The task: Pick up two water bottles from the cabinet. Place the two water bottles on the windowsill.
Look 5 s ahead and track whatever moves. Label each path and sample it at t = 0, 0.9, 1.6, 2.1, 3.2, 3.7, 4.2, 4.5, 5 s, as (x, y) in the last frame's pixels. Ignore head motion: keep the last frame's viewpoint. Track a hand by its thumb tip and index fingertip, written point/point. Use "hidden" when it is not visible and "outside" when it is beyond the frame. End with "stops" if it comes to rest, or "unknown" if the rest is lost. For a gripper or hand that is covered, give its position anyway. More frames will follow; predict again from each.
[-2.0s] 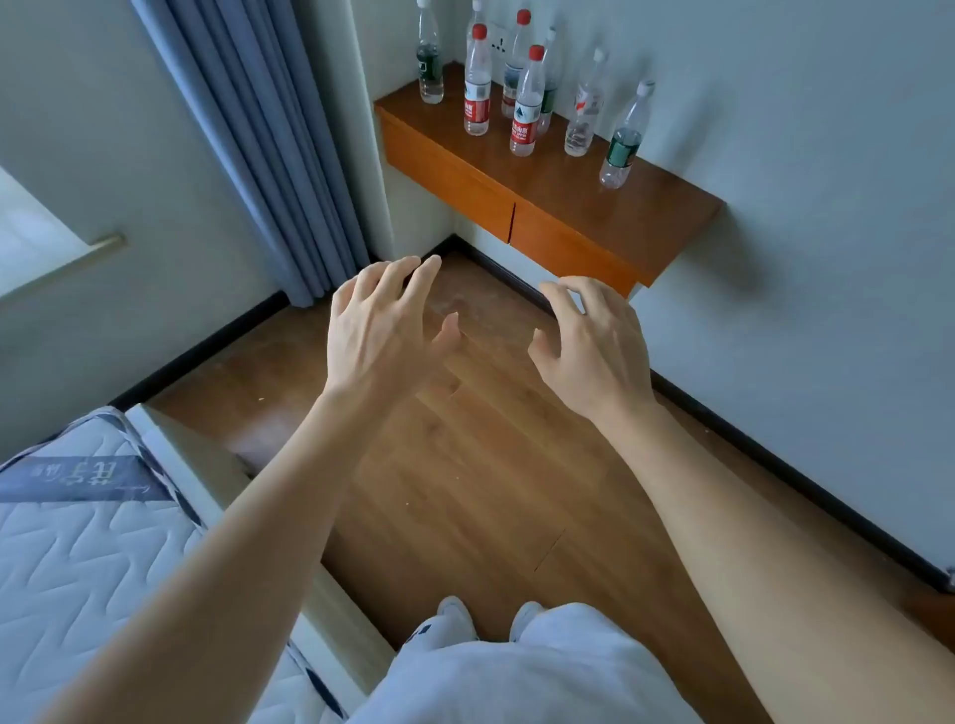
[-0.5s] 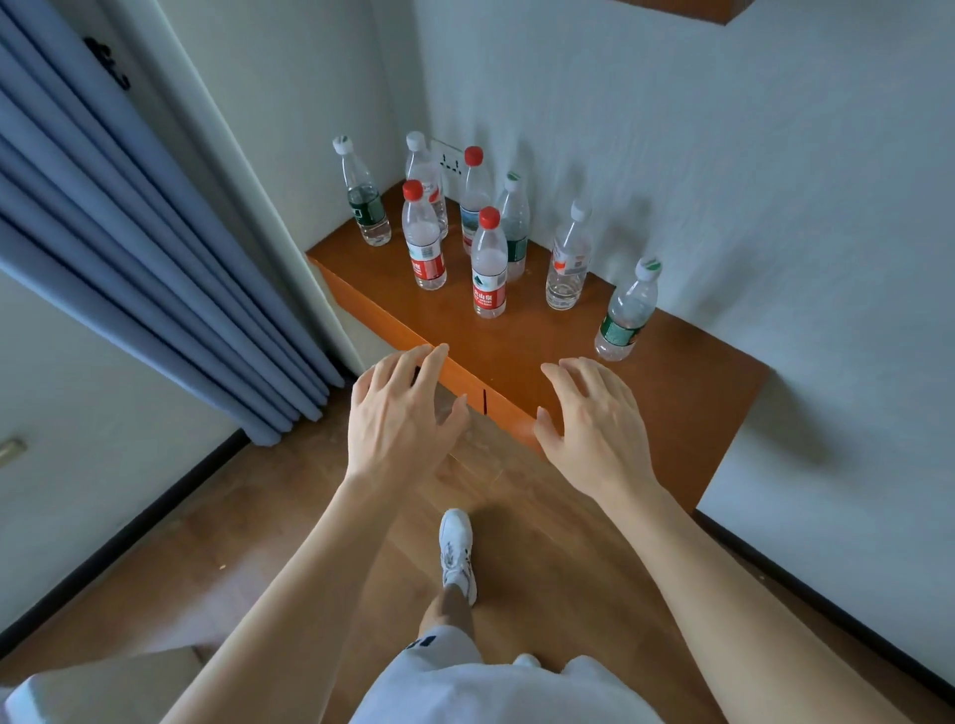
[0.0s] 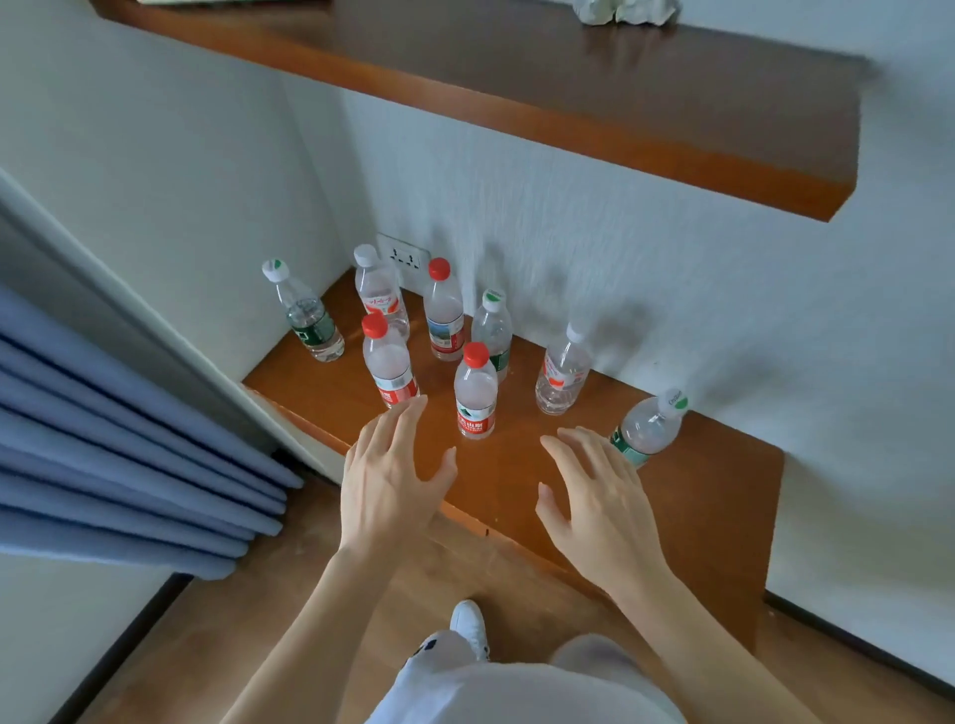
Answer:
red-capped water bottle with red label: (476, 396) (475, 388) (503, 359) (442, 359) outside outside outside outside hidden
green-label water bottle: (646, 430) (646, 428) (636, 390) (559, 353) outside outside outside outside outside
left hand: (454, 446)/(417, 398) (510, 383)/(455, 355) (547, 347)/(508, 313) (493, 333)/(433, 302) outside outside unknown
right hand: (540, 489)/(550, 445) (611, 420)/(672, 390) (600, 376)/(648, 345) (516, 346)/(559, 299) outside outside outside outside unknown

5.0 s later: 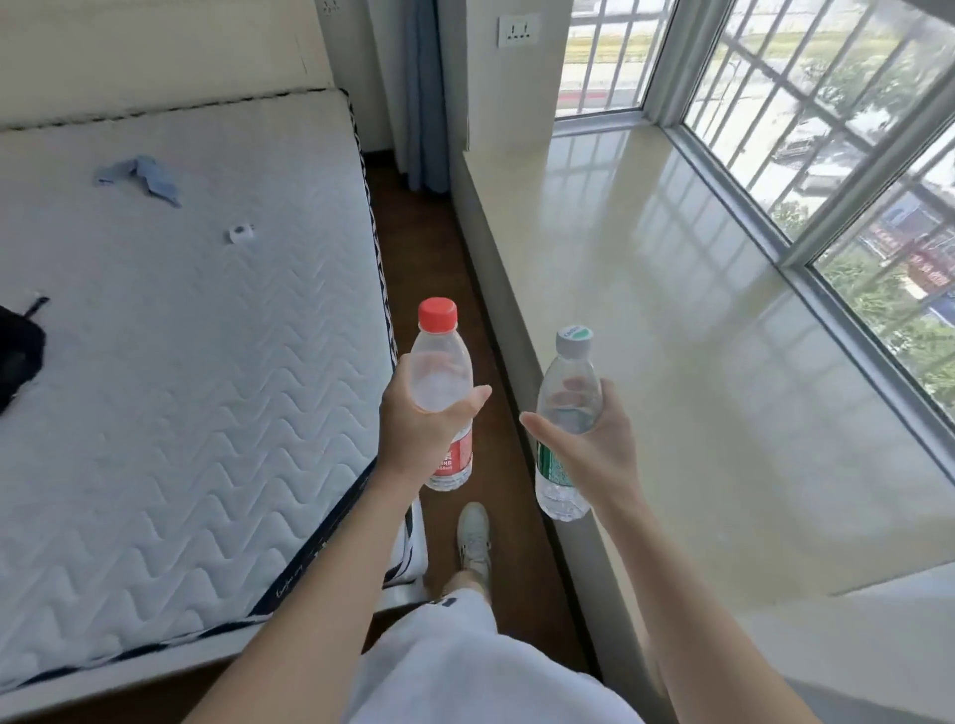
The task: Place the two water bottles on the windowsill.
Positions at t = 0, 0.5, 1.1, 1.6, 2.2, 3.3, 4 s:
red-capped water bottle with red label: (442, 396) (379, 188) (354, 94) (392, 6) outside (576, 88) (589, 126)
green-label water bottle: (567, 425) (455, 188) (420, 85) (446, 3) outside (593, 102) (607, 134)
left hand: (486, 392)/(447, 359) (416, 211)/(384, 188) (381, 108)/(355, 93) (416, 24)/(394, 8) (492, 8)/outside (577, 108)/(581, 100) (588, 145)/(597, 134)
right hand: (521, 418)/(563, 394) (431, 211)/(462, 193) (404, 114)/(424, 100) (430, 28)/(448, 20) outside (580, 117)/(596, 124) (593, 147)/(614, 154)

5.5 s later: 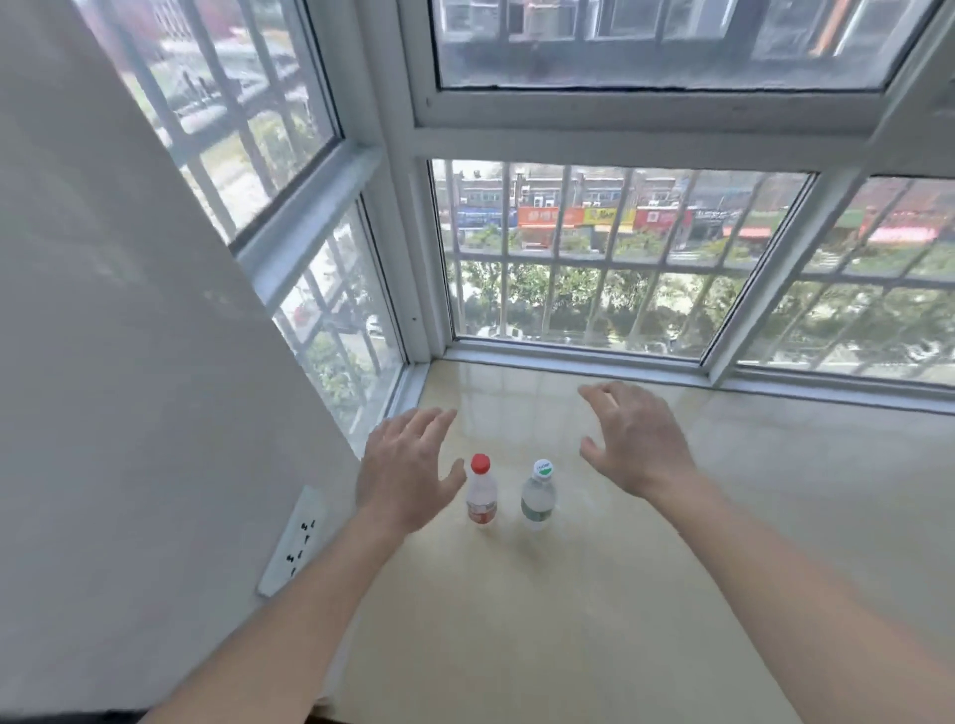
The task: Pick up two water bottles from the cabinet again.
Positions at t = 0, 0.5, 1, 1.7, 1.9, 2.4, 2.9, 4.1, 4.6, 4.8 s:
left hand: (460, 461)/(446, 413) (497, 419)/(479, 358) (714, 478)/(705, 397) outside outside unknown
right hand: (583, 445)/(586, 395) (576, 408)/(585, 349) (825, 513)/(866, 449) unknown

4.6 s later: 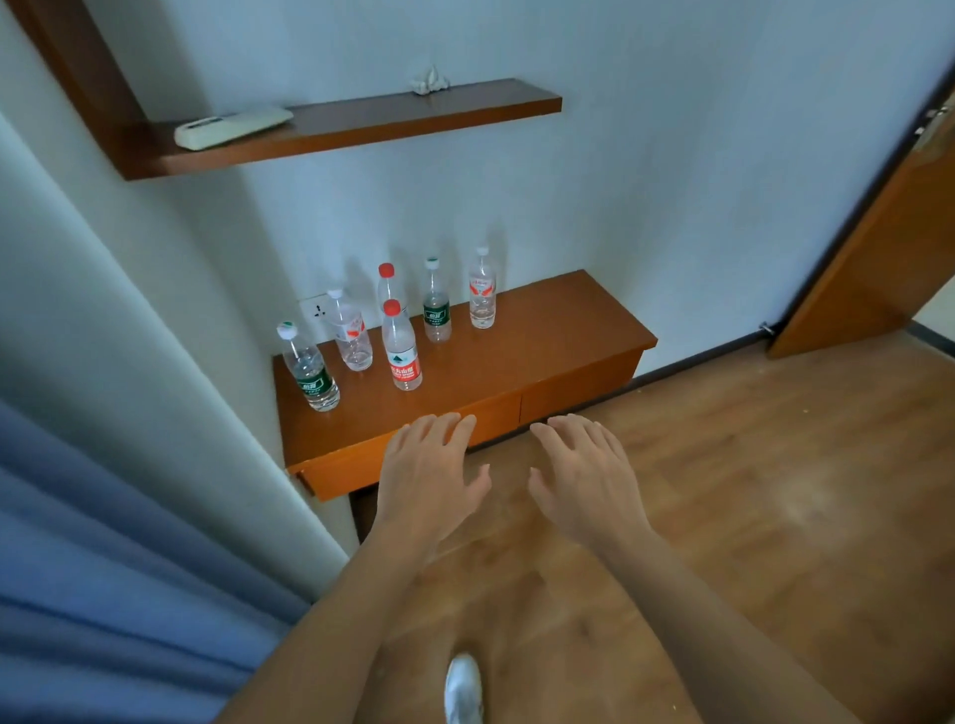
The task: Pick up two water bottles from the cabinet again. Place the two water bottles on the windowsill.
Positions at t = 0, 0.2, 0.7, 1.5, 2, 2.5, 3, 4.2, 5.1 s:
red-capped water bottle with red label: (401, 348) (401, 348) (401, 348) (401, 348) (397, 344) (402, 321) (428, 260) (504, 482) outside
white-capped clear bottle with red and white label: (482, 291) (482, 291) (482, 291) (482, 291) (479, 286) (482, 273) (477, 231) (456, 405) outside
left hand: (491, 463)/(470, 418) (504, 403)/(486, 365) (501, 304)/(484, 281) (455, 375)/(429, 374) (426, 338)/(376, 343) (425, 312)/(383, 311) (451, 245)/(408, 246) (488, 445)/(483, 481) outside
right hand: (532, 474)/(538, 434) (535, 419)/(543, 387) (522, 310)/(526, 289) (500, 290)/(506, 270) (467, 296)/(475, 272) (468, 277)/(476, 260) (461, 237)/(469, 208) (486, 426)/(446, 395) outside

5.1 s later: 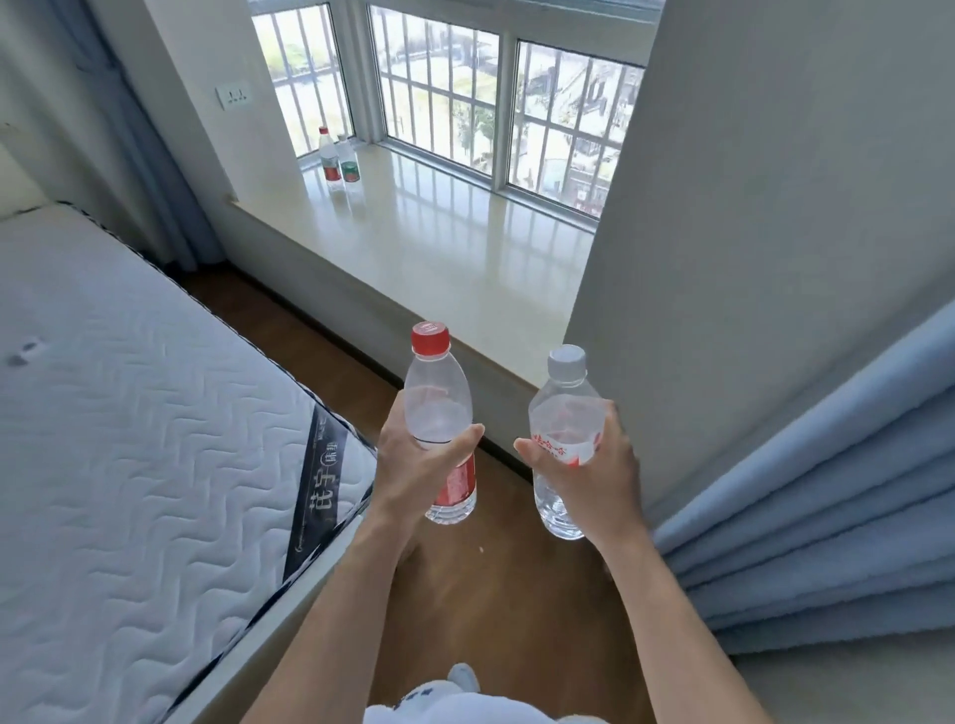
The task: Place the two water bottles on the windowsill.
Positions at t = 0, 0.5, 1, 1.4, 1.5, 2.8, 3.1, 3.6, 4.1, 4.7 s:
red-capped water bottle with red label: (440, 425) (371, 331) (354, 210) (329, 189) (317, 187) (150, 99) (159, 73) (230, 67) (299, 86) (363, 146)
white-capped clear bottle with red and white label: (566, 443) (468, 323) (435, 200) (398, 180) (383, 178) (199, 92) (198, 67) (263, 72) (318, 94) (383, 152)
left hand: (484, 430)/(449, 399) (407, 333)/(369, 316) (376, 219)/(343, 199) (353, 194)/(315, 187) (340, 191)/(301, 187) (177, 113)/(150, 100) (184, 90)/(163, 76) (249, 84)/(242, 76) (308, 106)/(314, 101) (369, 164)/(370, 162)
right hand: (518, 446)/(568, 407) (437, 337)/(472, 309) (414, 224)/(431, 199) (380, 204)/(392, 184) (366, 203)/(378, 183) (189, 110)/(202, 100) (190, 87)/(201, 78) (259, 89)/(275, 83) (317, 110)/(335, 109) (380, 167)/(392, 165)

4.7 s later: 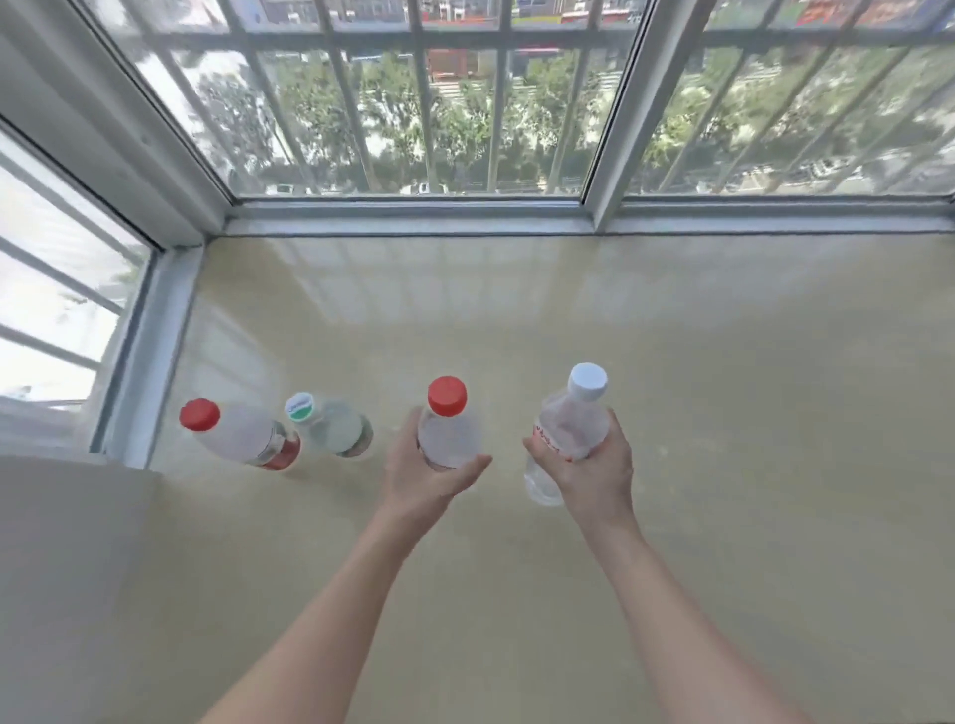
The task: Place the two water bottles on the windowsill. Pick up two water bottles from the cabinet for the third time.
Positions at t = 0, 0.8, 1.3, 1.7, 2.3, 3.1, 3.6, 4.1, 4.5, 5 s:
white-capped clear bottle with red and white label: (567, 431) (536, 418) (532, 414) (532, 421) (532, 421) (532, 421) (532, 421) (532, 421) hidden hidden
left hand: (493, 460)/(458, 430) (483, 444)/(450, 419) (476, 454)/(445, 414) (444, 528)/(407, 473) (380, 501)/(343, 388) (651, 610)/(591, 194) unknown
right hand: (527, 443)/(560, 416) (499, 442)/(538, 406) (499, 443)/(530, 410) (551, 478)/(570, 425) (570, 443)/(604, 366) unknown

